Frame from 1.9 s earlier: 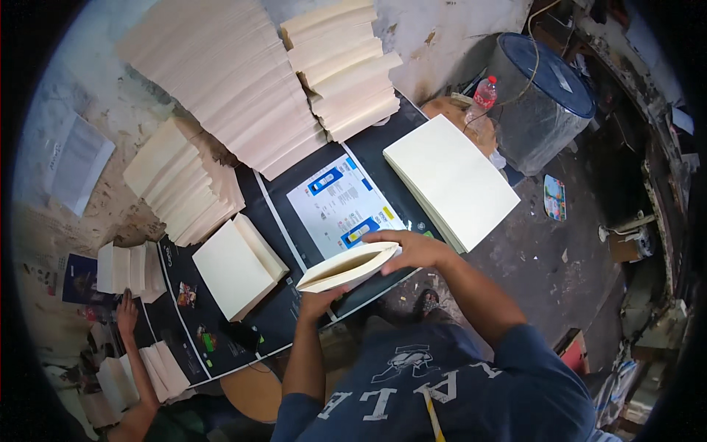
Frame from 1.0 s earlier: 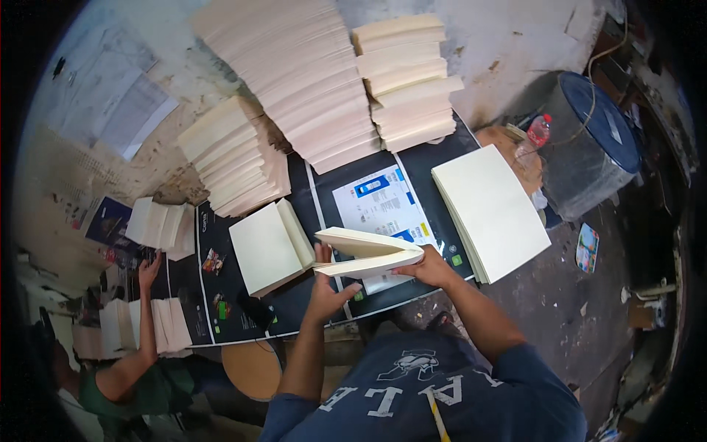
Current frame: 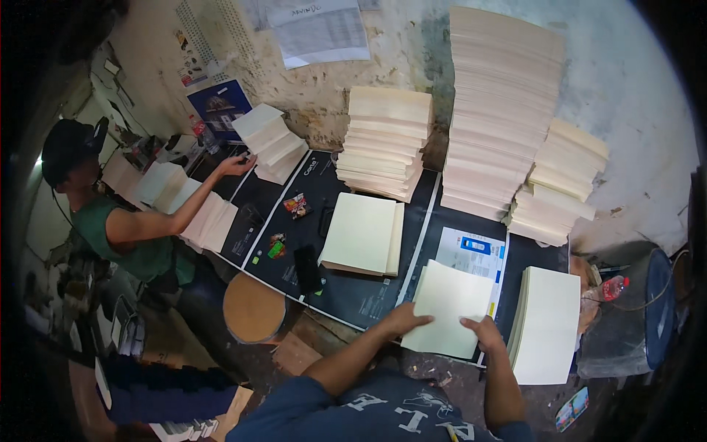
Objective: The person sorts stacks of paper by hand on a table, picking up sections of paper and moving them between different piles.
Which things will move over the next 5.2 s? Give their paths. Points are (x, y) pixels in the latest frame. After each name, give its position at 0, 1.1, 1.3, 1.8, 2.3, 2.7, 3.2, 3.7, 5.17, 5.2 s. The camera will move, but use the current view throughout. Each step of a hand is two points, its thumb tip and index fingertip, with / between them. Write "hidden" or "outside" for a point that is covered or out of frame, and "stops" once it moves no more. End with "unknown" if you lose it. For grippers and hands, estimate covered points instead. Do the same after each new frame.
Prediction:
bundle of folded cream paper: (447, 309) (431, 312) (429, 315) (433, 307) (420, 305) (433, 303) (441, 306) (445, 300) (426, 286) (427, 285)
left hand: (433, 319)/(430, 313) (419, 315)/(414, 311) (416, 317)/(411, 312) (416, 316)/(413, 309) (419, 301)/(416, 294) (421, 308)/(417, 299) (417, 306)/(415, 301) (428, 304)/(427, 295) (394, 290)/(400, 277) (394, 290)/(400, 276)
right hand: (459, 321)/(462, 314) (443, 288)/(455, 262) (448, 271)/(461, 250) (425, 327)/(444, 300) (498, 322)/(476, 303) outside outside (484, 297)/(478, 305) (467, 295)/(467, 300) (466, 296)/(467, 298)

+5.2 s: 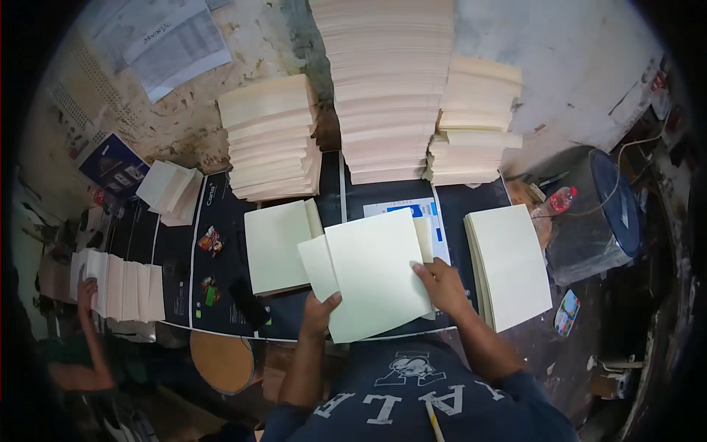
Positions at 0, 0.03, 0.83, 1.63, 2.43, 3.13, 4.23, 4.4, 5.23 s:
bundle of folded cream paper: (370, 276) (371, 275) (350, 285) (350, 292) (352, 288) (346, 290) (356, 292) (369, 290) (362, 290)
folded cream paper sheet: hidden hidden hidden (393, 270) (420, 277) (401, 276) hidden hidden hidden
left hand: (339, 294)/(340, 276) (339, 294)/(340, 275) (316, 304)/(321, 284) (331, 303)/(334, 284) (324, 305)/(327, 284) (318, 306)/(321, 286) (334, 308)/(336, 287) (345, 306)/(349, 285) (337, 305)/(341, 282)
right hand: (416, 270)/(419, 273) (417, 271)/(418, 271) (462, 262)/(473, 237) (416, 274)/(419, 283) (419, 285)/(431, 259) (460, 271)/(472, 256) (439, 273)/(452, 253) (425, 278)/(427, 273) (452, 275)/(457, 271)

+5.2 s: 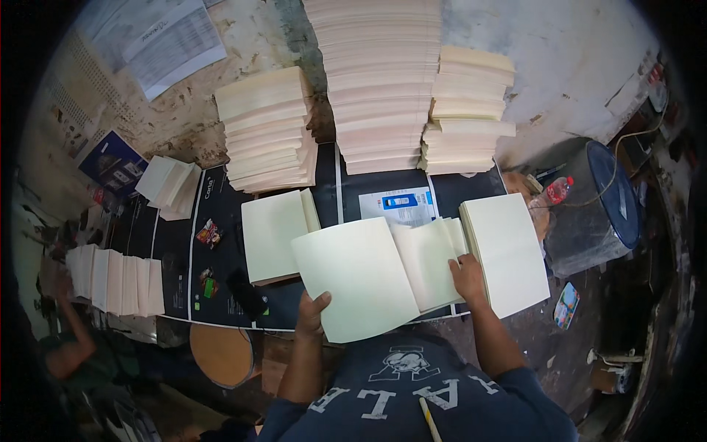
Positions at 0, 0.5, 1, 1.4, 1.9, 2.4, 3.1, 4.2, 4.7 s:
bundle of folded cream paper: (355, 278) (332, 285) (333, 292) (336, 289) (361, 282) (364, 279) (348, 285) (345, 285) (340, 288)
folded cream paper sheet: (425, 263) (406, 263) hidden hidden hidden hidden hidden hidden hidden
folded cream paper sheet: hidden hidden (439, 251) (444, 238) (435, 249) (435, 249) hidden hidden hidden
folded cream paper sheet: hidden hidden hidden hidden hidden hidden (416, 261) (423, 251) (474, 234)
left hand: (330, 294)/(334, 272) (304, 305)/(308, 281) (306, 311)/(311, 287) (311, 307)/(317, 285) (337, 298)/(341, 278) (338, 295)/(343, 277) (326, 298)/(334, 280) (313, 301)/(324, 279) (310, 303)/(320, 282)
right hand: (446, 264)/(451, 260) (418, 268)/(439, 246) (476, 249)/(484, 226) (470, 245)/(484, 218) (407, 275)/(411, 271) (409, 268)/(414, 274) (433, 259)/(444, 254) (447, 251)/(451, 252) (501, 237)/(507, 232)

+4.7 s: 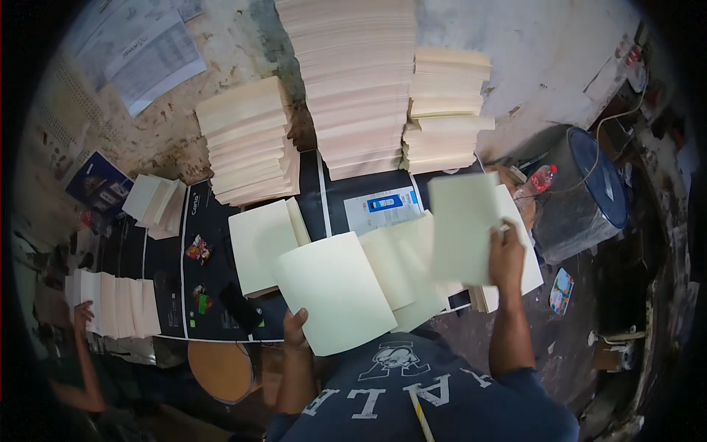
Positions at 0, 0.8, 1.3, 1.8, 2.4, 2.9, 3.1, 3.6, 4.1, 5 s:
bundle of folded cream paper: (335, 292) (342, 285) (343, 286) (348, 286) (341, 284) (339, 285) (342, 286) (335, 288) (347, 287) (326, 278)
folded cream paper sheet: (464, 229) (412, 264) (409, 265) (423, 249) hidden hidden hidden hidden hidden hidden
folded cream paper sheet: hidden hidden hidden hidden hidden hidden (368, 273) (380, 273) (415, 255) (415, 255)
left hand: (305, 309)/(314, 288) (314, 303)/(323, 281) (314, 303)/(325, 283) (316, 303)/(327, 283) (312, 304)/(322, 281) (310, 303)/(322, 280) (312, 302)/(323, 279) (314, 303)/(323, 282) (322, 302)/(329, 284) (304, 306)/(317, 288)
right hand: (491, 230)/(497, 224) (426, 256)/(430, 248) (414, 259)/(423, 252) (391, 272)/(398, 264) (417, 258)/(427, 248) (408, 264)/(416, 255) (396, 265)/(402, 261) (410, 261)/(416, 256) (394, 274)/(397, 268) (517, 288)/(399, 270)

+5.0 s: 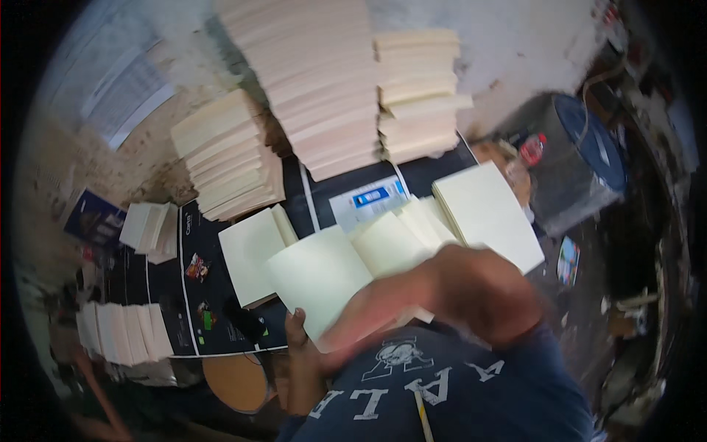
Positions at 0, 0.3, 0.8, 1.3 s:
bundle of folded cream paper: (320, 280) (340, 284) (326, 282) (328, 292)
right hand: (489, 291)/(359, 277) (580, 411)/outside (406, 371)/(404, 363) (410, 252)/(416, 252)

